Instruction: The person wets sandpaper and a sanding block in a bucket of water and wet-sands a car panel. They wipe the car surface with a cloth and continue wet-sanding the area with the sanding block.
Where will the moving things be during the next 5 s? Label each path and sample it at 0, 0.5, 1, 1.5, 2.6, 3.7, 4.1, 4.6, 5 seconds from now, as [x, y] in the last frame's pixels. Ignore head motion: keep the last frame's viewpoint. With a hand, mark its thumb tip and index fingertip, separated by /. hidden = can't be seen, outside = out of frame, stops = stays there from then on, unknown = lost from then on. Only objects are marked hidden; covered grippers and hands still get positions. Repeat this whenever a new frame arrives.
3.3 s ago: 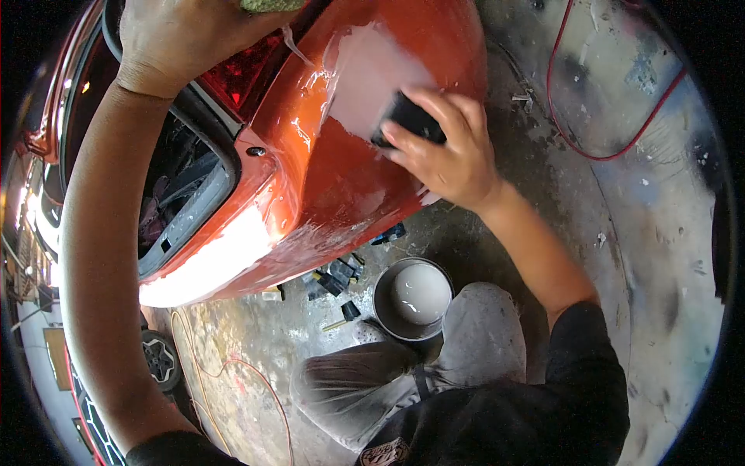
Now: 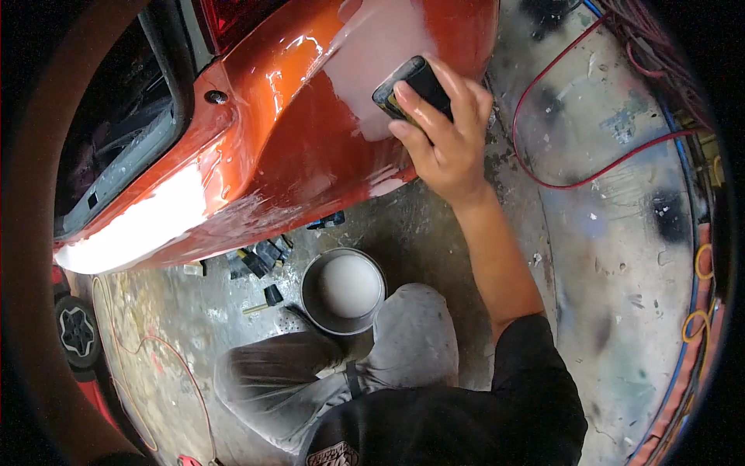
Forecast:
black sanding block with sandpaper: hidden hidden [411, 27] [439, 79] [377, 111] hidden hidden hidden hidden

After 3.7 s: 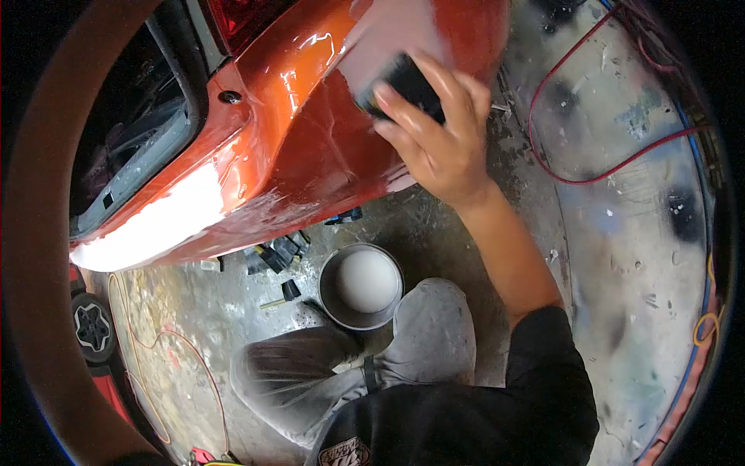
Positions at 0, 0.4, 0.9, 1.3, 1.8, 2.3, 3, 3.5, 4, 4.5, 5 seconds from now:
black sanding block with sandpaper: hidden hidden hidden hidden [412, 19] [422, 91] [503, 224] [460, 202] [457, 207] [453, 201] [442, 201]
green cloth: hidden hidden hidden hidden hidden hidden hidden [452, 161] [366, 294] stops

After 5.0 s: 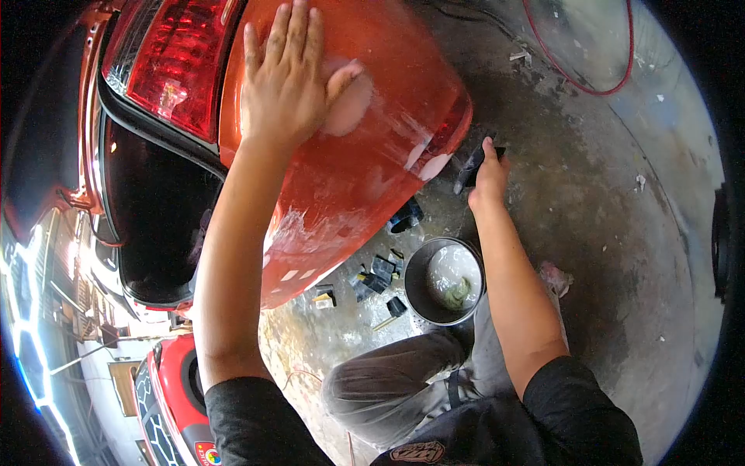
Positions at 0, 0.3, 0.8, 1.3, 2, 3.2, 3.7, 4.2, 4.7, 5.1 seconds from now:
black sanding block with sandpaper: [475, 167] [476, 165] [477, 165] [481, 166] [486, 164] [277, 132] [254, 67] [279, 142] [254, 88] [265, 93]
round gray bucket: [445, 281] [445, 281] [445, 281] [446, 281] [449, 263] stops
left hand: [353, 59]/[312, 6] [352, 112]/[313, 49] [347, 176]/[304, 123] [497, 286]/[476, 275] [484, 278]/[482, 274] [230, 84]/[242, 50] [225, 82]/[235, 51] [225, 81]/[234, 39] [223, 80]/[233, 34] [221, 77]/[233, 31]
right hand: [488, 137]/[489, 142] [489, 135]/[490, 142] [489, 137]/[490, 143] [494, 136]/[494, 142] [503, 137]/[497, 140] [273, 149]/[267, 110] [251, 93]/[256, 57] [274, 149]/[274, 113] [268, 127]/[252, 93] [275, 127]/[259, 95]

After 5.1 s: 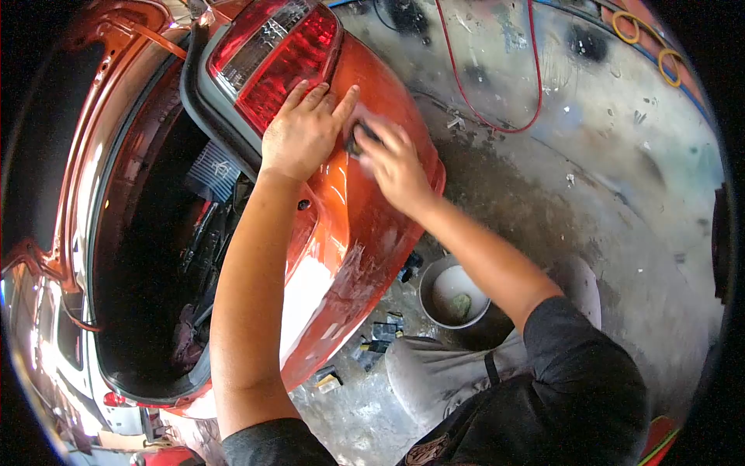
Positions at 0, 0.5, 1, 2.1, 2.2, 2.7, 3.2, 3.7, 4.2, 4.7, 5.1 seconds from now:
black sanding block with sandpaper: [361, 136] [360, 139] [366, 161] [363, 122] [366, 118] [375, 201] [477, 202] [501, 185] [504, 201] [415, 179] [393, 170]
left hand: [330, 117]/[355, 84] [332, 117]/[354, 83] [329, 114]/[351, 81] [334, 116]/[352, 83] [334, 116]/[352, 83] [333, 111]/[346, 78] [379, 123]/[354, 82] [454, 226]/[444, 207] [479, 287]/[480, 292] [376, 117]/[380, 104] [373, 112]/[385, 96]
right hand: [365, 163]/[357, 137] [368, 166]/[358, 141] [365, 171]/[361, 147] [358, 142]/[365, 116] [356, 138]/[366, 113] [378, 219]/[376, 190] [474, 210]/[480, 186] [496, 187]/[505, 168] [500, 196]/[508, 180] [409, 181]/[419, 158] [385, 174]/[402, 154]

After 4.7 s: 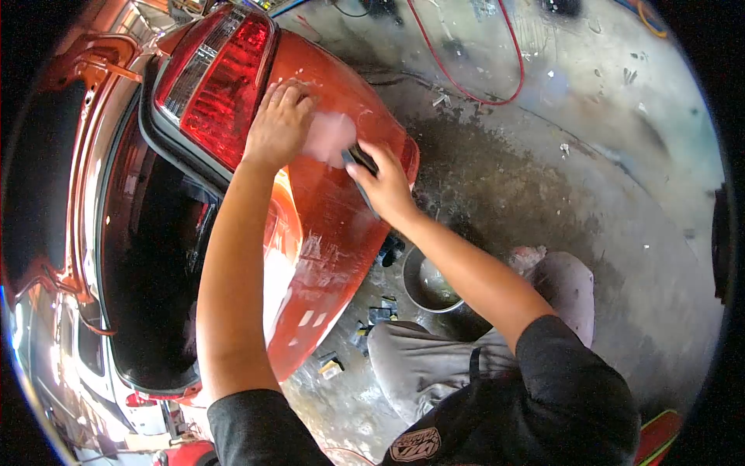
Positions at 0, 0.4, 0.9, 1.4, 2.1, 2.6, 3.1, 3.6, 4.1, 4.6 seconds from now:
black sanding block with sandpaper: [361, 165] [338, 159] [351, 108] [336, 177] [347, 142] [347, 178] [358, 115] [347, 116] [337, 183] [342, 126]
left hand: [308, 112]/[314, 99] [306, 108]/[318, 89] [306, 108]/[319, 84] [312, 106]/[330, 81] stops
right hand: [352, 169]/[365, 144] [330, 164]/[346, 142] [343, 113]/[359, 102] [329, 175]/[346, 151] [340, 147]/[357, 128] [340, 172]/[355, 151] [347, 125]/[362, 110] [337, 128]/[349, 110] [325, 187]/[334, 163] [335, 150]/[340, 129]

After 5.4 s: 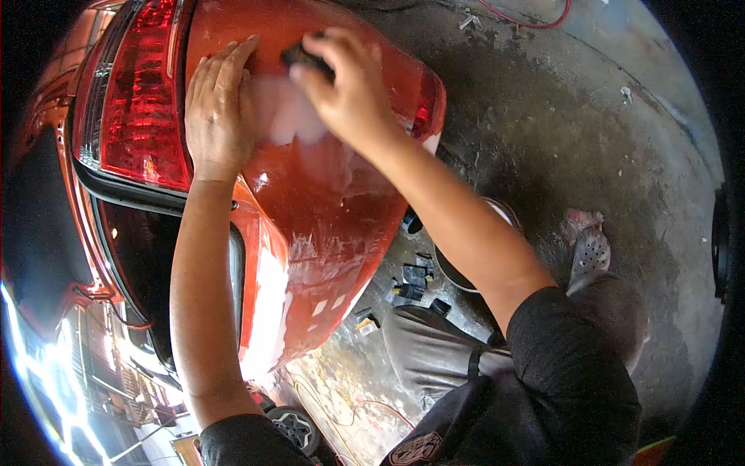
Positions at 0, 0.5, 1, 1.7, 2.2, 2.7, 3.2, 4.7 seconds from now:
black sanding block with sandpaper: [307, 61] [319, 102] [325, 154] [419, 120] [512, 84] [542, 86] [405, 106] [298, 102]
left hand: [240, 73]/[254, 36] [243, 71]/[255, 35] [252, 69]/[257, 38] [301, 138]/[283, 86] [390, 121]/[377, 66] [490, 257]/[488, 256] [384, 190]/[393, 176] [248, 73]/[253, 36]
right hand: [293, 90]/[305, 56] [304, 121]/[320, 88] [309, 153]/[320, 121] [399, 128]/[428, 99] [521, 59]/[543, 47] [542, 58]/[559, 54] [393, 118]/[404, 81] [297, 137]/[285, 109]

